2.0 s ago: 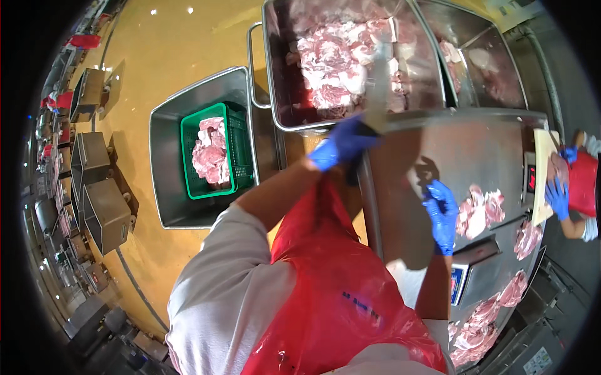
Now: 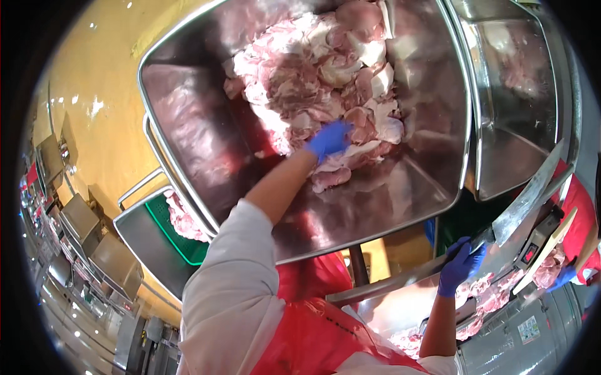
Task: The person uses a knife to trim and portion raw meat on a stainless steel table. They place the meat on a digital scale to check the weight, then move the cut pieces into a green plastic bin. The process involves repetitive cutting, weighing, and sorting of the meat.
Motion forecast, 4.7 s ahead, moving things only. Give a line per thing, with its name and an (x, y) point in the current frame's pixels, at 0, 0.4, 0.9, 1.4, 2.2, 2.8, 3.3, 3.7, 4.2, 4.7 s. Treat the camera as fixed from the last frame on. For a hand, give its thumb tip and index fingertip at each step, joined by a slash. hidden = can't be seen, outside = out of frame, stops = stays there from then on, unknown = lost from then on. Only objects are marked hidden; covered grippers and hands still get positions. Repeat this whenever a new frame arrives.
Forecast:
large black-handled butcher knife: (512, 216) (511, 233) (509, 237) (501, 220) (490, 336) (428, 350) (404, 327) (385, 317) (405, 316) (404, 311)
large slab of raw pork: (340, 61) (347, 50) (351, 65) (354, 118) (425, 281) (410, 327) (407, 346) (412, 318) (414, 327) (414, 323)
left hand: (348, 140)/(349, 127) (353, 46)/(355, 34) (356, 59)/(355, 47) (334, 133)/(344, 131) (390, 296)/(398, 289) (382, 328)/(382, 323) (376, 334)/(386, 326) (356, 325)/(364, 321) (382, 321)/(406, 315) (371, 313)/(396, 314)
right hand: (467, 243)/(471, 238) (469, 250)/(475, 246) (467, 251)/(470, 248) (458, 242)/(464, 235) (460, 340)/(470, 329) (400, 357)/(409, 350) (389, 336)/(402, 336) (400, 313)/(423, 306) (403, 303)/(429, 303) (404, 306)/(427, 303)

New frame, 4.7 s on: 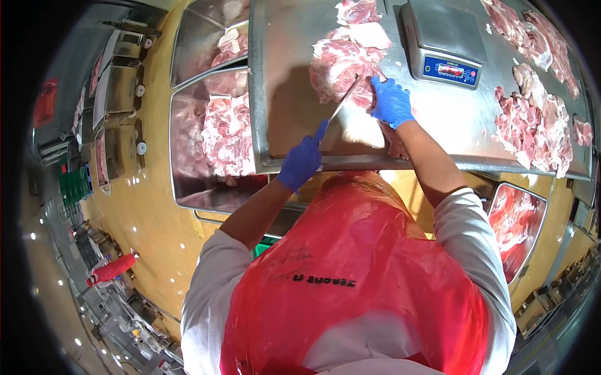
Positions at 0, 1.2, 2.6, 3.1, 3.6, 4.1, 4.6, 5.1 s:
large black-handled butcher knife: (335, 112) (333, 121) (402, 56) (440, 59) (476, 45) (471, 49) (472, 52) (391, 107)
large slab of raw pork: (380, 98) (440, 81) (445, 17) (460, 27) (450, 25) stops
fatty pork offcut: hidden hidden hidden hidden (471, 47) (479, 48) (536, 35) (529, 111)
left hand: (318, 148)/(324, 122) (308, 152)/(315, 126) (408, 85)/(385, 47) (441, 77)/(435, 55) (471, 75)/(471, 45) (468, 72)/(469, 42) (482, 87)/(460, 49) (419, 138)/(375, 114)
right hand: (374, 109)/(375, 79) (452, 83)/(464, 53) (458, 38)/(452, 20) (482, 46)/(481, 32) (467, 41)/(467, 34) (472, 42)/(473, 36) (527, 34)/(533, 25) (532, 110)/(527, 97)

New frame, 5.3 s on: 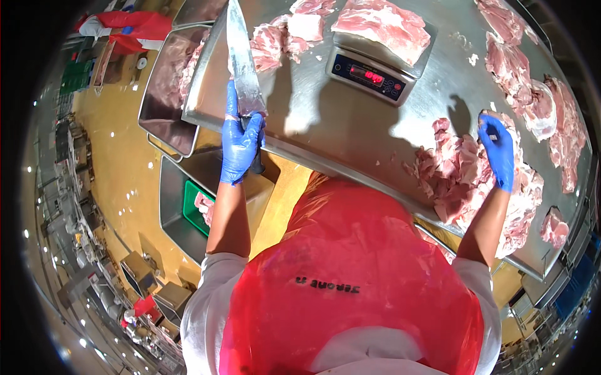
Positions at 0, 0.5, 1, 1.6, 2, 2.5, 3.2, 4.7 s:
large black-handled butcher knife: (246, 82) (351, 89) (398, 53) (340, 116) (352, 52) (397, 60) (295, 5) (406, 37)
left hand: (259, 115)/(231, 85) (322, 95)/(341, 78) (377, 61)/(407, 50) (304, 126)/(323, 114) (318, 71)/(338, 52) (371, 68)/(394, 55) (305, 33)/(302, 25) (387, 52)/(402, 30)
right hand: (480, 130)/(481, 118) (435, 23)/(433, 5) (397, 36)/(373, 9) (387, 30)/outside (402, 72)/(414, 64) (403, 76)/(407, 70) (480, 126)/(485, 115) (415, 47)/(417, 43)

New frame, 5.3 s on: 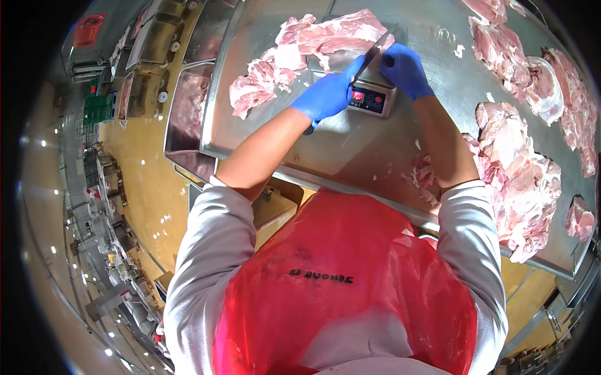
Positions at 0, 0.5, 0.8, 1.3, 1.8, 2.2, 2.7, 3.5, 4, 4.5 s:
large black-handled butcher knife: (363, 66) (363, 73) (326, 90) (378, 54) (342, 90) (343, 100) (236, 74) (326, 33) (373, 44) (375, 65)
large slab of raw pork: (343, 34) (343, 34) (343, 34) (343, 34) (343, 34) (343, 34) (343, 34) (350, 44) (345, 40) (349, 45)
small pork trimming: hidden hidden (396, 57) (392, 59) (387, 61) (446, 85) hidden hidden hidden hidden
left hand: (347, 91)/(361, 58) (340, 106)/(354, 71) (308, 118)/(321, 80) (360, 72)/(370, 51) (325, 108)/(342, 79) (327, 120)/(339, 89) (256, 97)/(251, 89) (332, 59)/(329, 47) (369, 75)/(363, 44) (369, 93)/(367, 58)
right hand: (380, 61)/(386, 59) (393, 51)/(395, 49) (393, 57)/(396, 49) (381, 65)/(386, 59) (382, 66)/(384, 60) (452, 88)/(454, 85) (498, 136)/(500, 135) (391, 47)/(391, 45) (386, 63)/(389, 59) (382, 65)/(385, 60)

